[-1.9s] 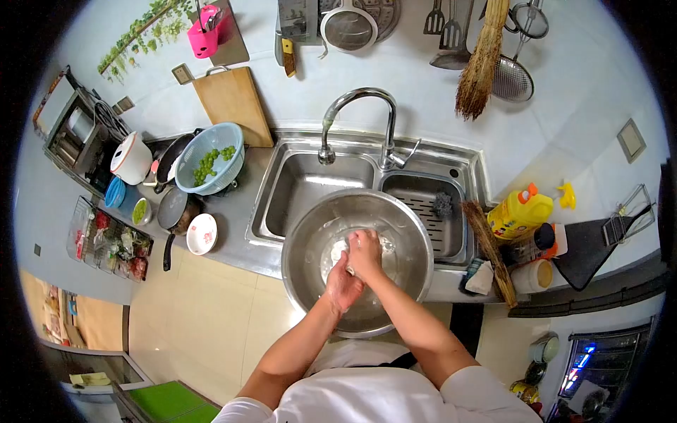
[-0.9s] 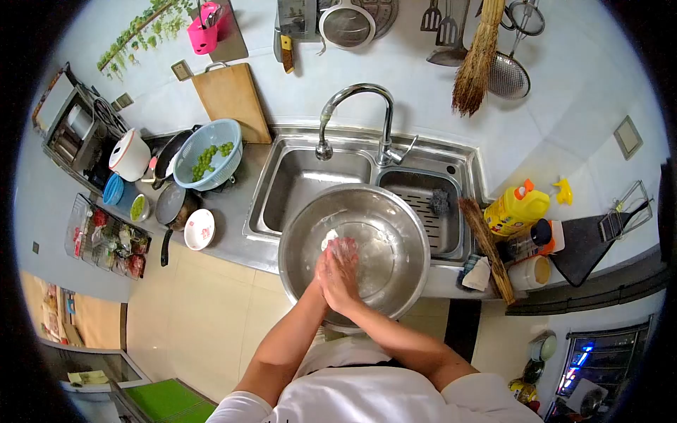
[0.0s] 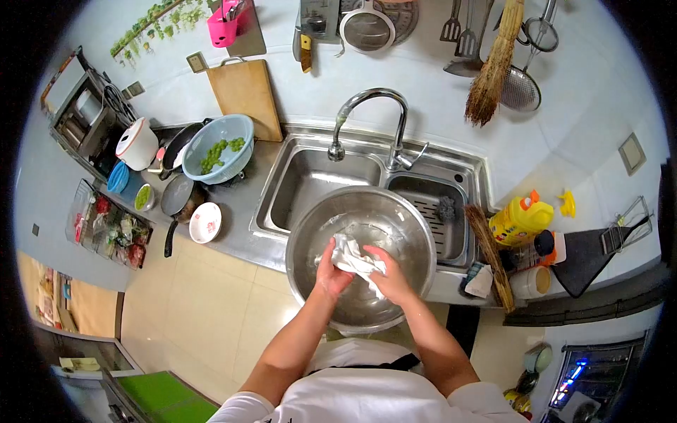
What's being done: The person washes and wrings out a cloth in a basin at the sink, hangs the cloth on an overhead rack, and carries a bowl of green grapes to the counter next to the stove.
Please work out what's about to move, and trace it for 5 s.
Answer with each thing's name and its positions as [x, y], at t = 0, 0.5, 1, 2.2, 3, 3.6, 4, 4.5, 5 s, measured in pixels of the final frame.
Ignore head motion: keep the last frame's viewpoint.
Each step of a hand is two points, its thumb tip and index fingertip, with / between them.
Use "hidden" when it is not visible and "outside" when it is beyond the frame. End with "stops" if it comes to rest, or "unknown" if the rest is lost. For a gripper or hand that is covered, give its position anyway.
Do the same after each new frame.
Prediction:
white cloth: [357, 261] [357, 279] [353, 253] [349, 254] [343, 256] [353, 266] [349, 266] [352, 256] [366, 257]
left hand: [331, 238]/[346, 238] [335, 236]/[342, 245] [351, 251]/[364, 248] [340, 240]/[358, 238] [336, 243]/[354, 241] [348, 246]/[366, 246] [345, 248]/[362, 247] [319, 234]/[342, 229] [316, 238]/[320, 222]
right hand: [371, 269]/[368, 245] [365, 286]/[365, 281] [348, 247]/[351, 237] [349, 258]/[350, 240] [343, 258]/[343, 240] [361, 241]/[363, 226] [357, 245]/[359, 231] [381, 235]/[368, 235] [417, 247]/[414, 236]

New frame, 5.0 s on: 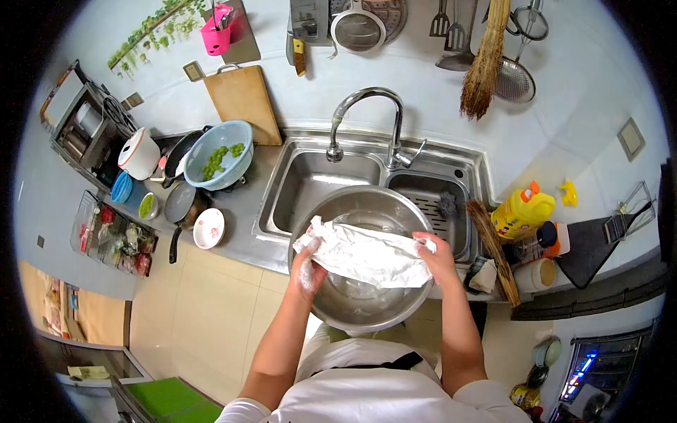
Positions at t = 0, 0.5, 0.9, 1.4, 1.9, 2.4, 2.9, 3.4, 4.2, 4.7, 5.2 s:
white cloth: [367, 256] [358, 256] [357, 255] [358, 255] [357, 255] [342, 275] [337, 266] [357, 255] stops
left hand: [316, 239]/[320, 223] [339, 259]/[317, 231] [356, 278]/[350, 239] [345, 274]/[343, 263] [348, 260]/[335, 241] [335, 243]/[344, 245] [340, 245]/[357, 250] [353, 263]/[347, 237] [334, 240]/[353, 243] [342, 240]/[351, 238] [337, 249]/[335, 246]
right hand: [418, 244]/[414, 233] [383, 259]/[386, 235] unknown

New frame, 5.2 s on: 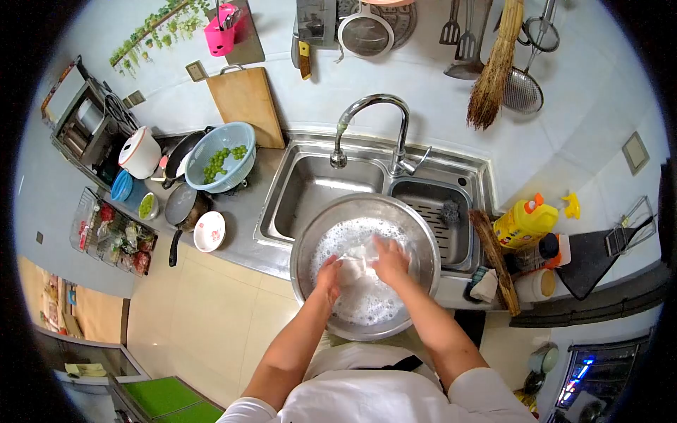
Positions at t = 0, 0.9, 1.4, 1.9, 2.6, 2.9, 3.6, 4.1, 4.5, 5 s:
left hand: [339, 256]/[337, 252] [350, 247]/[367, 244] [354, 248]/[372, 247] [348, 249]/[333, 240] [354, 275]/[346, 255] [342, 253]/[341, 253] [345, 257]/[347, 255] [351, 243]/[363, 244] [348, 251]/[367, 249] [355, 250]/[371, 247]
right hand: [374, 260]/[377, 237] [370, 242]/[367, 234] [371, 244]/[366, 241] [381, 247]/[381, 240] [369, 277]/[361, 259] [365, 271]/[359, 257] [373, 281]/[368, 262] [370, 265]/[361, 253] [365, 253]/[362, 247] [371, 241]/[366, 241]

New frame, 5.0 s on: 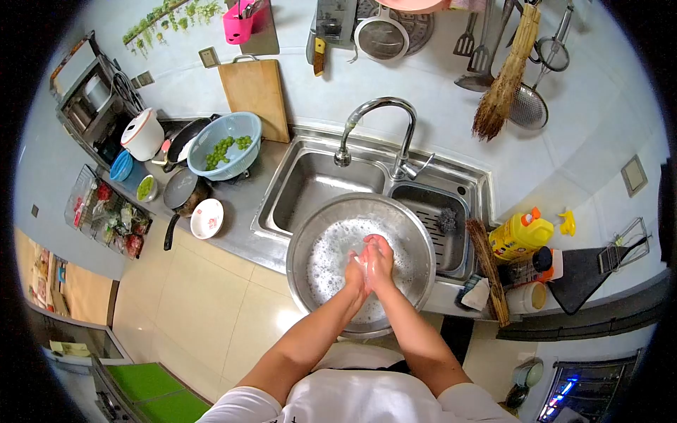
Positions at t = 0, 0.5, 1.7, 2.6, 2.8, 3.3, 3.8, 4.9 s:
white cloth: [366, 261] [365, 267] [371, 231] [304, 256] [304, 253] [304, 247] [325, 244] [334, 249]
large steel basin: [361, 265] [361, 265] [361, 265] [358, 266] [358, 266] [361, 248] [382, 229] [397, 233]
left hand: [352, 249]/[368, 247] [348, 250]/[364, 256] [333, 220]/[339, 222] [304, 251]/[295, 229] [302, 248]/[292, 227] [299, 237]/[293, 222] [315, 231]/[312, 230] [325, 234]/[328, 241]
right hand: [369, 240]/[365, 240] [372, 240]/[366, 241] [416, 225]/[419, 221] [425, 257]/[433, 240] [425, 252]/[435, 238] [428, 220]/[433, 204] [430, 174]/[430, 163] [438, 178]/[442, 172]

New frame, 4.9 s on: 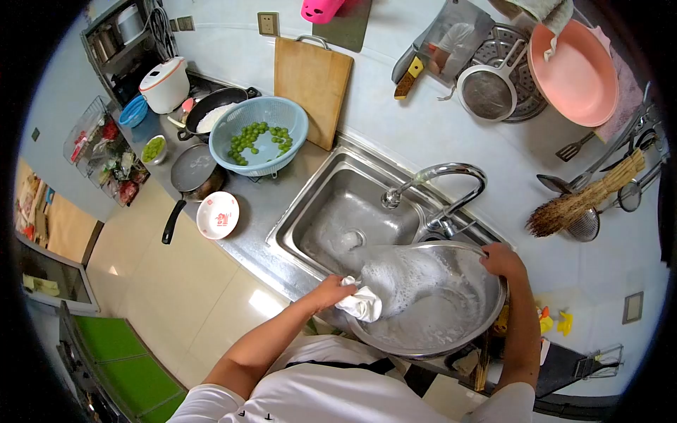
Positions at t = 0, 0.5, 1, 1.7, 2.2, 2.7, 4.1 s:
white cloth: [360, 301] [355, 298] [347, 289] [347, 289] [343, 284] [341, 287] [328, 276]
large steel basin: [423, 298] [419, 293] [415, 283] [412, 279] [408, 279] [406, 277] [376, 250]
left hand: [355, 286]/[354, 288] [349, 281]/[350, 285] [340, 272]/[341, 276] [341, 273]/[344, 277] [338, 267]/[337, 272] [336, 270]/[335, 274] [321, 261]/[323, 263]
right hand: [481, 258]/[485, 250] [480, 243]/[485, 240] [471, 225]/[475, 222] [469, 220]/[472, 218] [469, 224]/[469, 221] [468, 225]/[467, 221] [468, 217]/[470, 213]

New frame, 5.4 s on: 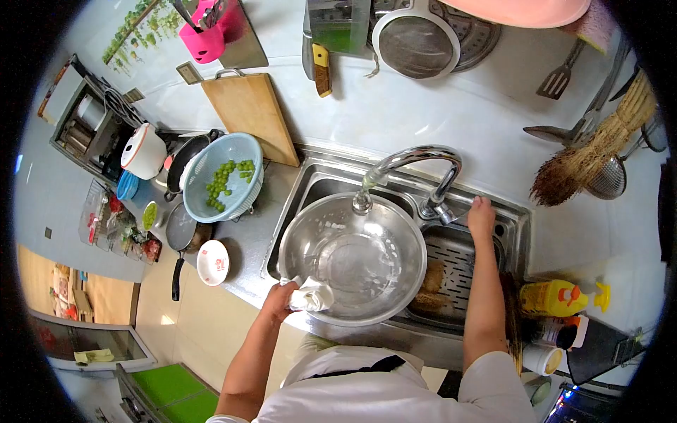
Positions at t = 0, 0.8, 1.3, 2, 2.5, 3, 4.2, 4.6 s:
white cloth: [311, 296] [320, 290] [310, 293] [297, 292] [305, 294] [295, 302] [302, 312] [315, 314]
large steel basin: [352, 259] [375, 257] [364, 247] [352, 238] [360, 244] [351, 265] [372, 281] [375, 283]
left hand: [297, 281]/[301, 283] [311, 277]/[319, 279] [300, 283]/[310, 279] [288, 283]/[291, 261] [293, 280]/[296, 266] [289, 282]/[292, 281] [302, 292]/[311, 293] [313, 298]/[323, 306]
right hand: [477, 195]/[478, 199] [436, 255]/[438, 244] [417, 255]/[423, 243] [411, 249]/[413, 235] [420, 258]/[421, 245] [413, 265]/[413, 258] [431, 265]/[434, 273] [381, 218]/[404, 234]

